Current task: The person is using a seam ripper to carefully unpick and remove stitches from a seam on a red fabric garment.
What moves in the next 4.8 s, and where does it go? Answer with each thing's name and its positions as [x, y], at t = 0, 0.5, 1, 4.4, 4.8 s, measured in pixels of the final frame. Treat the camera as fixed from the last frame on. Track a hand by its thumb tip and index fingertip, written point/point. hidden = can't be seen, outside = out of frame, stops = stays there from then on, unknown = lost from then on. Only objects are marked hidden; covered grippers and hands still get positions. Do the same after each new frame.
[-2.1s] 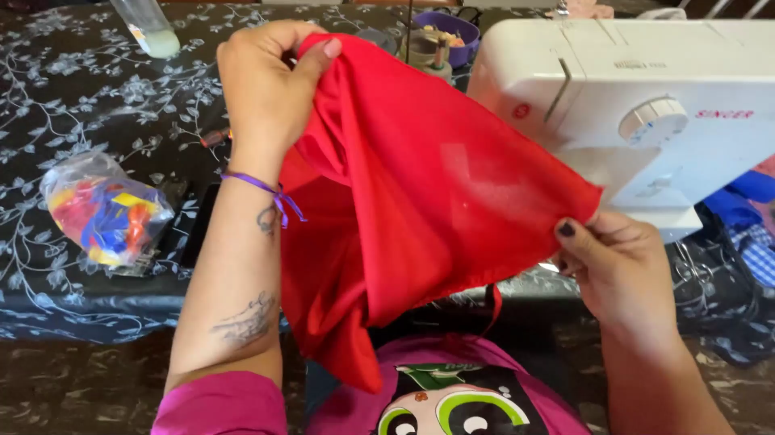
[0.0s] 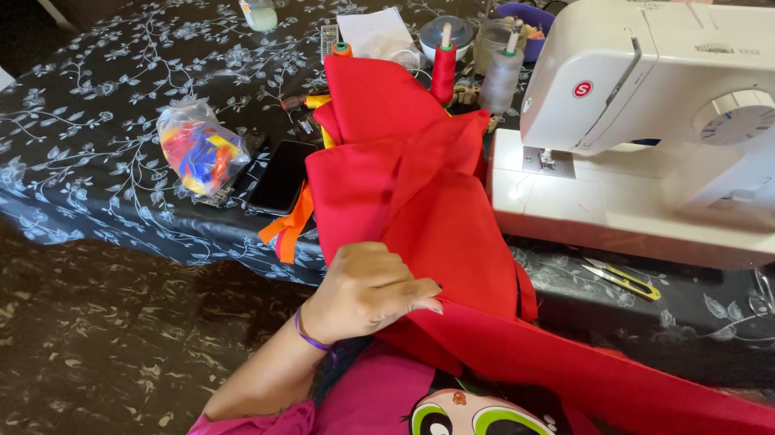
red fabric garment: [454, 260] [462, 270] [461, 277] [514, 299] [560, 282]
left hand: [444, 305]/[429, 289] [423, 292]/[411, 282] [410, 282]/[398, 280] [420, 205]/[426, 203] [536, 331]/[552, 303]

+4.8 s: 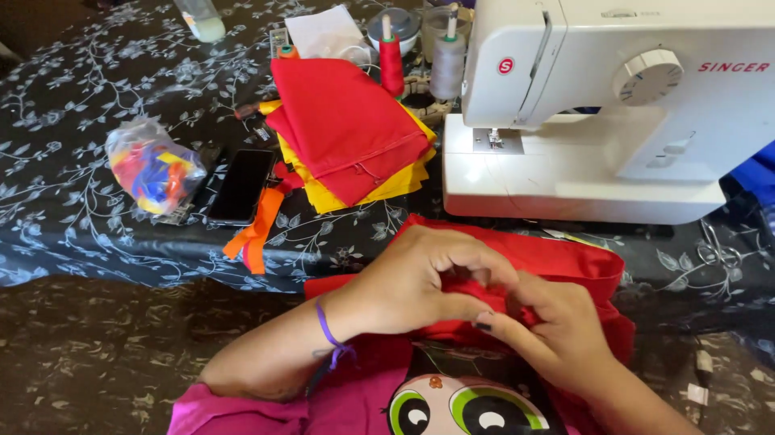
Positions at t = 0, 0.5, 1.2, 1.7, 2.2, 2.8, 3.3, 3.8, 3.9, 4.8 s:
red fabric garment: [521, 263] [508, 280] [473, 260] [467, 306] [474, 305] [453, 299] [436, 304] [447, 293] [446, 289] [459, 280]
blue-handled seam ripper: hidden hidden hidden hidden hidden [566, 232] [497, 283] [472, 286] [469, 294] [479, 304]
left hand: [498, 316]/[510, 285] [464, 278]/[467, 265] [421, 141]/[427, 136] [437, 266]/[433, 220] [425, 267]/[419, 260] [332, 262]/[332, 254] [388, 290]/[382, 289] [427, 309]/[429, 302] [435, 310]/[422, 318] [441, 299]/[435, 265]
right hand: [489, 320]/[490, 290] [522, 328]/[522, 331] [388, 409]/[359, 371] [587, 255]/[591, 237] [567, 238]/[568, 226] [590, 244]/[576, 228] [498, 288]/[482, 274] [447, 304]/[445, 281] [435, 303]/[432, 277] [432, 326]/[465, 304]

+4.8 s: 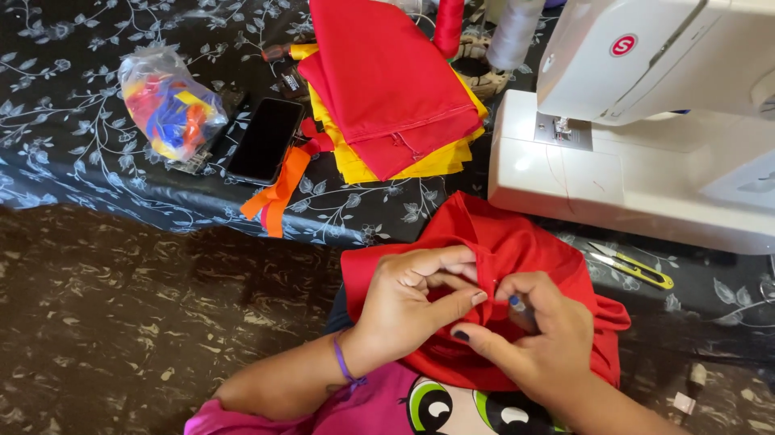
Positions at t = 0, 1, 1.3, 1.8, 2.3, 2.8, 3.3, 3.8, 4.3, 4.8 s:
red fabric garment: [503, 278] [516, 321] [519, 319] [517, 310] [516, 328] [491, 330] [518, 324] [519, 326] [515, 328] [522, 323]
blue-handled seam ripper: [519, 307] [623, 229] [616, 228] [655, 189] [540, 191] [512, 240] [480, 297] [480, 298] [499, 303] [477, 311]
left hand: [480, 297]/[479, 258] [509, 284]/[512, 270] [516, 279]/[538, 255] [466, 261]/[472, 250] [460, 321]/[452, 313] [436, 299]/[408, 299] [452, 324]/[410, 338] [455, 327]/[417, 340] [467, 330]/[424, 335] [474, 350]/[436, 340]
right hand: [463, 321]/[503, 304] [582, 239]/[574, 253] [571, 239]/[562, 245] [616, 196]/[594, 205] [518, 202]/[503, 210] [558, 270]/[536, 241] [498, 315]/[481, 292] [506, 314]/[486, 298] [536, 318]/[503, 318] [507, 324]/[480, 321]

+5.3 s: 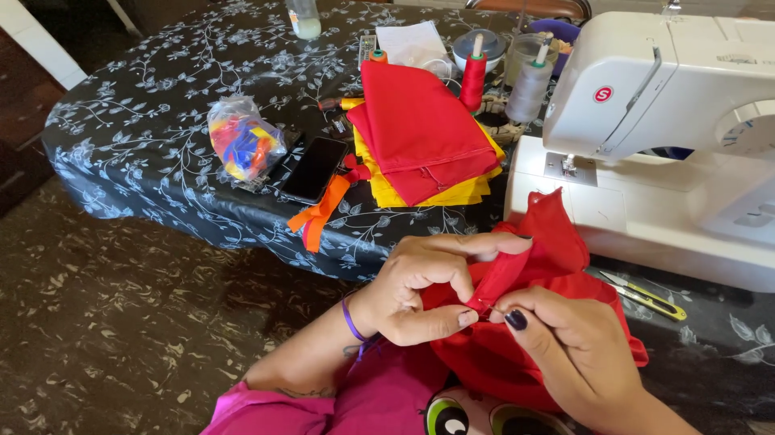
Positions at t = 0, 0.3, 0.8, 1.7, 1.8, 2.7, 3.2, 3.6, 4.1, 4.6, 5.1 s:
red fabric garment: [521, 292] [515, 303] [524, 289] [519, 288] [520, 288] [514, 319] [513, 318] [509, 322] [507, 322] [512, 310] [507, 310]
blue-handled seam ripper: [492, 309] [533, 310] [493, 311] [493, 312] [493, 313] [580, 256] [604, 258] [587, 257] [572, 254] [510, 302] [512, 295]
left hand: [479, 313]/[456, 311] [478, 314]/[457, 309] [477, 305]/[460, 304] [474, 308]/[459, 306] [475, 311]/[461, 309] [496, 306]/[480, 293] [471, 307]/[463, 300] [504, 296]/[496, 291] [500, 304]/[525, 276] [494, 297]/[503, 255] [492, 296]/[499, 249]
right hand: [519, 312]/[495, 320] [556, 310]/[521, 314] [521, 320]/[500, 320] [517, 320]/[495, 318] [517, 321]/[495, 322] [551, 261]/[545, 266] [577, 257]/[566, 262] [561, 255]/[550, 262] [546, 253]/[542, 264] [532, 310]/[511, 308] [530, 305]/[516, 302]

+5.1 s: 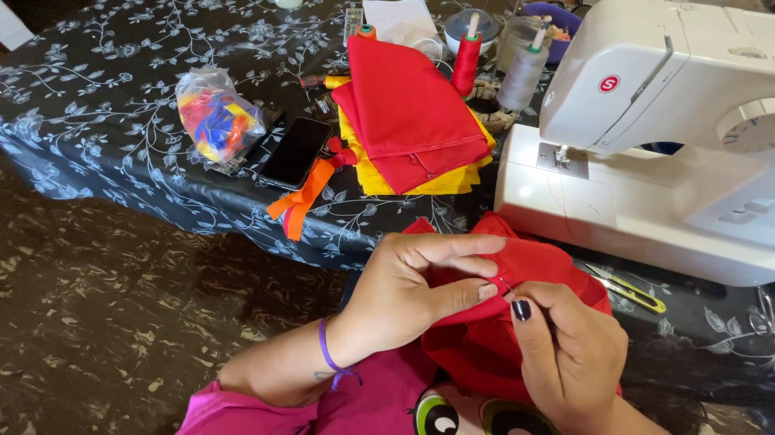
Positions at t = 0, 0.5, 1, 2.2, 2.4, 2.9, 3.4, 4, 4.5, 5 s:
blue-handled seam ripper: [509, 291] [507, 290] [509, 290] [511, 293] [512, 292] [516, 287] [559, 277] [511, 289] [513, 285] [528, 294]
left hand: [491, 293]/[499, 245] [493, 292]/[502, 246] [493, 290]/[502, 242] [498, 289]/[508, 243] [500, 289]/[509, 243] [498, 289]/[509, 262] [499, 294]/[499, 245] [494, 292]/[483, 211] [496, 290]/[487, 212] [490, 285]/[503, 267]
right hand: [528, 303]/[512, 298] [526, 298]/[512, 298] [529, 301]/[512, 300] [528, 299]/[515, 295] [531, 299]/[512, 297] [535, 298]/[510, 302] [569, 293]/[542, 294] [528, 302]/[511, 306] [532, 299]/[516, 304] [614, 306]/[589, 304]

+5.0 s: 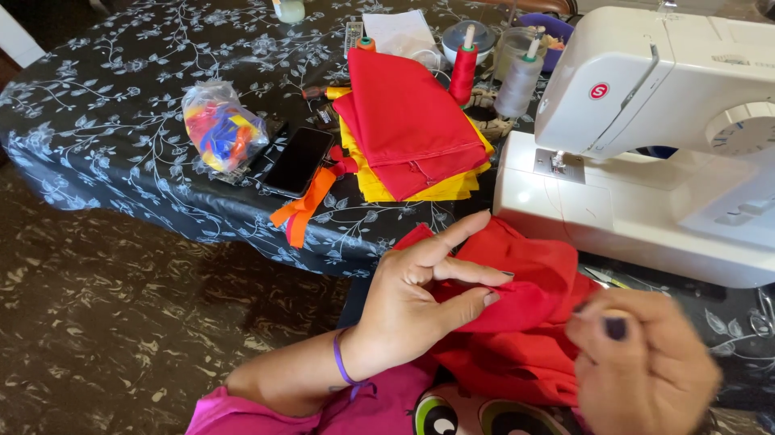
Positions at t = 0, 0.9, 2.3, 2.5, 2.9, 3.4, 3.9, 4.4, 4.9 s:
red fabric garment: [515, 314] [503, 307] [512, 296] [511, 298] [513, 297] [503, 294] [494, 293] [496, 293] [512, 293]
blue-handled seam ripper: [525, 299] [551, 314] [475, 385] [472, 394] [482, 392] [517, 327] [520, 327] [539, 324] [510, 331]
left hand: [487, 291]/[498, 273] [487, 292]/[491, 244] [472, 290]/[479, 290] [471, 299]/[478, 298] [475, 314]/[482, 294] [469, 319]/[469, 298] [462, 311]/[468, 295] [476, 310]/[473, 301] [483, 309]/[481, 305]
right hand: [609, 310]/[586, 309] [504, 311]/[516, 307] [488, 425]/[485, 350] [488, 429]/[470, 348] [478, 356]/[469, 350] [488, 319]/[487, 316] [494, 313]/[495, 314] [518, 319]/[515, 308] [530, 348]/[510, 346]

